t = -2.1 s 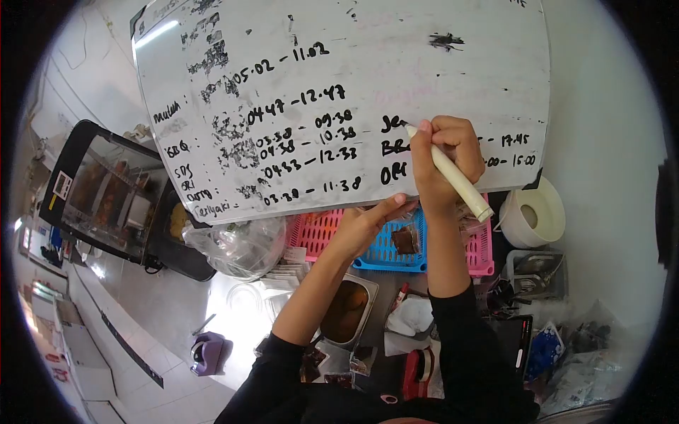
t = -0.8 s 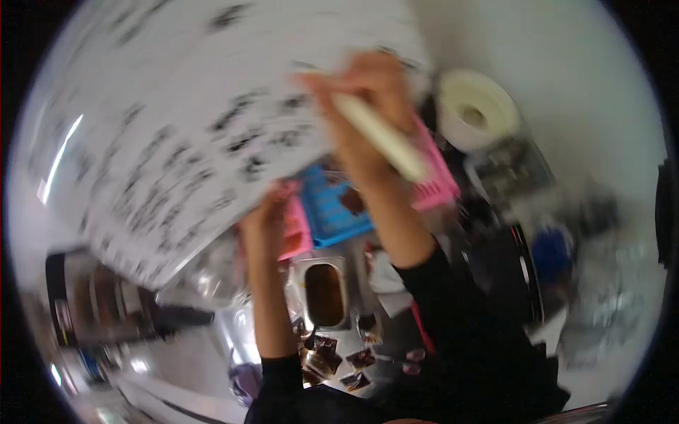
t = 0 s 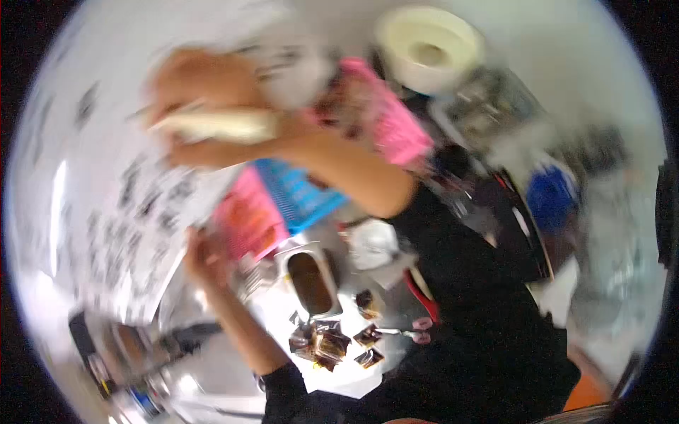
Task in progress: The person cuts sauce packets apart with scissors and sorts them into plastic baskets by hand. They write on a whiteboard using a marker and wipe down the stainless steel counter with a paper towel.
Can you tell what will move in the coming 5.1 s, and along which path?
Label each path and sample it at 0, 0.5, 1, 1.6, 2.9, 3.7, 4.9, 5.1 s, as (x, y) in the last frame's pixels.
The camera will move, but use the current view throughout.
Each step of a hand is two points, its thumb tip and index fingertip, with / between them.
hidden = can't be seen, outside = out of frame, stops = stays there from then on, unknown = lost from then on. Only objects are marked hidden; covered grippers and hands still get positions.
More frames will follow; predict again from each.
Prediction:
cream whiteboard marker: (217, 125) (186, 135) (192, 124) (222, 120) (457, 321) (443, 321) (254, 89) (273, 90)
left hand: (186, 235)/(193, 226) (190, 230)/(197, 222) (187, 231)/(192, 226) (190, 231)/(191, 224) (187, 221)/(192, 209) (187, 222)/(193, 214) (189, 240)/(187, 231) (191, 239)/(190, 231)
right hand: (163, 151)/(166, 129) (154, 145)/(149, 137) (164, 129)/(159, 120) (186, 103)/(181, 97) (453, 304)/(454, 315) (437, 303)/(439, 316) (200, 81)/(192, 73) (211, 84)/(204, 72)

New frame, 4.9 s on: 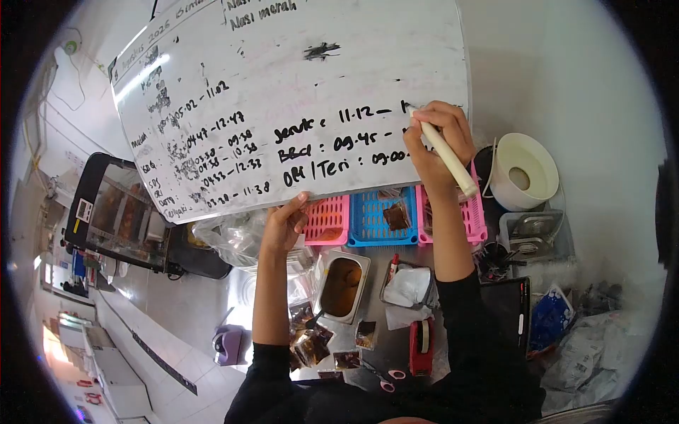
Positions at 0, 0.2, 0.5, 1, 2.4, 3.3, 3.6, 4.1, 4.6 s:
cream whiteboard marker: (446, 153) (452, 160) (452, 156) (452, 149) (476, 394) hidden hidden hidden hidden
pink-handled scissors: (382, 375) (382, 375) (382, 375) (382, 375) (382, 375) (382, 375) (375, 381) (365, 395) outside
joined brown sauce packets: hidden hidden hidden hidden hidden hidden (294, 361) (282, 367) (247, 419)
left hand: (302, 195)/(300, 188) (301, 196)/(300, 189) (303, 196)/(300, 188) (304, 193)/(301, 186) (424, 400)/(424, 392) (330, 395)/(328, 391) (306, 374)/(295, 369) (282, 360)/(278, 352) outside/(246, 408)
right hand: (418, 120)/(424, 115) (420, 126)/(428, 120) (430, 117)/(438, 114) (434, 113)/(444, 107) (511, 395)/(471, 410) (469, 306)/(479, 299) (377, 388)/(380, 379) (361, 409)/(366, 402) outside

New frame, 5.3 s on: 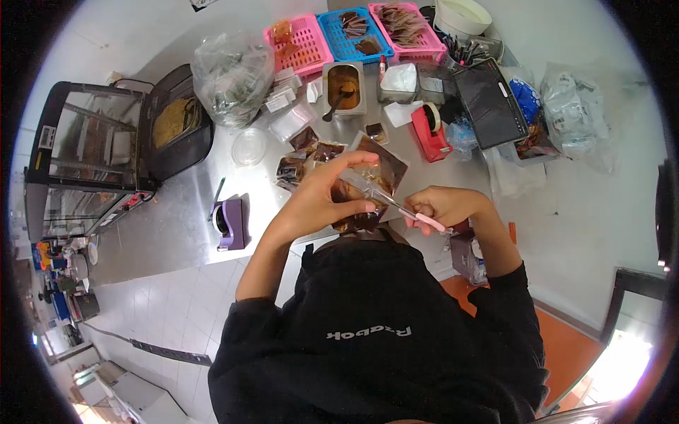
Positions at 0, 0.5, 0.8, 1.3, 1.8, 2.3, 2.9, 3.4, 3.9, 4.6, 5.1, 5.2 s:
pink-handled scissors: (403, 210) (440, 200) (443, 188) (427, 166) (443, 119) (454, 181) (442, 190) (440, 187) (436, 185) (419, 176) (425, 170) (420, 173)
joined brown sauce packets: (366, 182) (434, 174) (440, 166) (420, 171) hidden hidden hidden hidden hidden hidden hidden hidden
joined brown sauce packets: hidden hidden hidden hidden (408, 146) (417, 157) (432, 168) (432, 166) (422, 166) (414, 172) (390, 189) (390, 189)
joined brown sauce packets: hidden hidden hidden hidden (308, 168) (308, 168) (308, 168) (308, 168) (308, 168) (308, 168) (295, 170) (298, 171)
left hand: (371, 208)/(373, 159) (433, 201)/(441, 155) (441, 190)/(449, 147) (429, 180)/(434, 142) (413, 153)/(389, 119) (429, 180)/(415, 128) (444, 199)/(440, 144) (447, 198)/(440, 143) (433, 175)/(430, 137) (429, 184)/(428, 148) (298, 172)/(276, 168) (301, 169)/(282, 163)
right hand: (423, 235)/(410, 224) (449, 222)/(440, 214) (457, 210)/(444, 204) (432, 181)/(431, 183) (445, 144)/(438, 137) (480, 201)/(461, 194) (459, 210)/(451, 206) (450, 207)/(446, 203) (451, 205)/(445, 201) (427, 191)/(426, 192) (433, 188)/(426, 184) (426, 190)/(421, 186)

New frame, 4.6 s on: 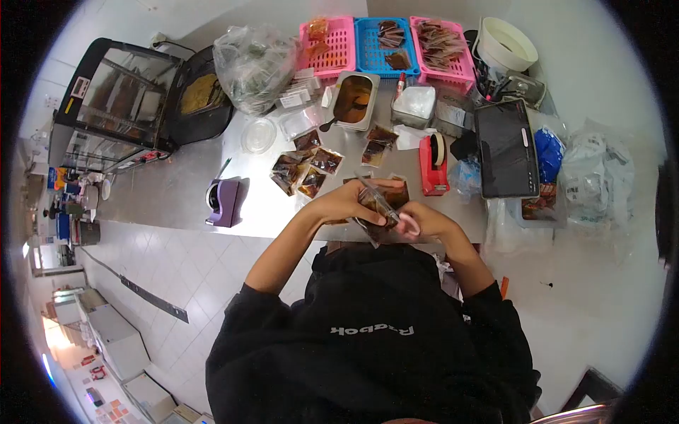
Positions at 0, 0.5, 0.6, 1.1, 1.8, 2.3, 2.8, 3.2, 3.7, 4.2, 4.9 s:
pink-handled scissors: (390, 210) (406, 205) (399, 207) (353, 175) (409, 231) (399, 233) (401, 239) (401, 237) (389, 223) (401, 181) (412, 231)
joined brown sauce packets: (380, 206) (363, 214) (363, 214) (363, 214) hidden hidden hidden hidden hidden hidden hidden
joined brown sauce packets: (289, 172) (288, 170) (289, 172) (299, 163) (344, 198) (354, 214) (369, 229) (379, 228) (383, 226) hidden hidden
joined brown sauce packets: hidden hidden hidden hidden hidden hidden hidden hidden hidden (376, 189) (358, 197)
left hand: (385, 224)/(401, 185) (292, 172)/(273, 163) (294, 170)/(279, 160) (296, 178)/(290, 175) (352, 235)/(344, 168) (363, 249)/(376, 186) (369, 247)/(392, 195) (374, 249)/(399, 195) (381, 246)/(409, 199) (370, 187)/(359, 143) (361, 225)/(356, 160)
right hand: (393, 228)/(393, 229) (407, 226)/(403, 220) (399, 226)/(397, 220) (339, 187)/(345, 179) (425, 263)/(411, 249) (416, 256)/(411, 248) (410, 262)/(409, 254) (413, 265)/(413, 254) (394, 252)/(393, 244) (378, 199)/(383, 179) (429, 261)/(412, 245)

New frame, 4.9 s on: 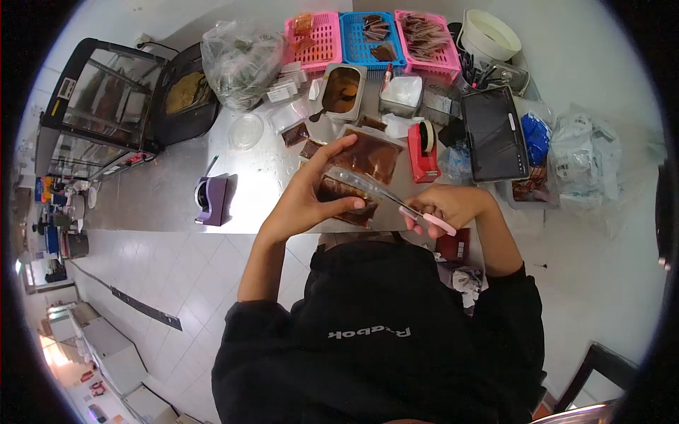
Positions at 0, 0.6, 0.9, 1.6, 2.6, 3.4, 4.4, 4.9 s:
pink-handled scissors: (412, 211) (408, 211) (398, 214) (386, 207) (324, 187) (383, 212) (391, 212) (383, 186)
joined brown sauce packets: (359, 176) (367, 180) (376, 191) (385, 201) hidden hidden hidden hidden
joined brown sauce packets: hidden hidden hidden hidden (308, 190) (330, 192) (371, 197) (365, 192)
left hand: (363, 205)/(355, 139) (371, 207)/(371, 141) (375, 217)/(383, 154) (387, 231)/(408, 174) (293, 186)/(291, 170) (336, 224)/(336, 163) (369, 217)/(389, 165) (370, 199)/(379, 153)
right hand: (432, 240)/(413, 226) (425, 233)/(417, 226) (413, 238)/(404, 232) (393, 238)/(385, 229) (315, 200)/(318, 191) (410, 232)/(398, 229) (405, 239)/(392, 229) (382, 207)/(368, 193)

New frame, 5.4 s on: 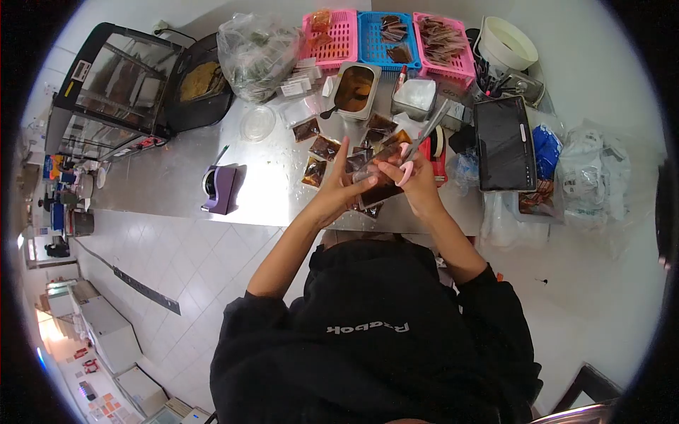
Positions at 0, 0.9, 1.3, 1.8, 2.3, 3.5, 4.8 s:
pink-handled scissors: (414, 151) (412, 211) (404, 210) (400, 216) (386, 206) (274, 157) (274, 157)
joined brown sauce packets: (377, 174) (358, 184) (360, 181) (368, 186) (382, 202) hidden hidden
single brown sauce packet: (315, 172) (315, 172) (315, 172) (315, 172) (315, 172) (247, 202) (258, 178)
single brown sauce packet: (326, 147) (326, 147) (326, 147) (326, 147) (326, 147) (277, 175) (249, 169)
left hand: (371, 178)/(346, 143) (351, 217)/(358, 156) (352, 213)/(367, 152) (361, 211)/(375, 149) (378, 230)/(399, 170) (245, 199)/(244, 194) (253, 166)/(263, 166)
right hand: (383, 167)/(389, 152) (420, 234)/(417, 231) (419, 229)/(413, 227) (407, 237)/(401, 229) (392, 234)/(388, 220) (290, 168)/(296, 162) (264, 172)/(269, 167)

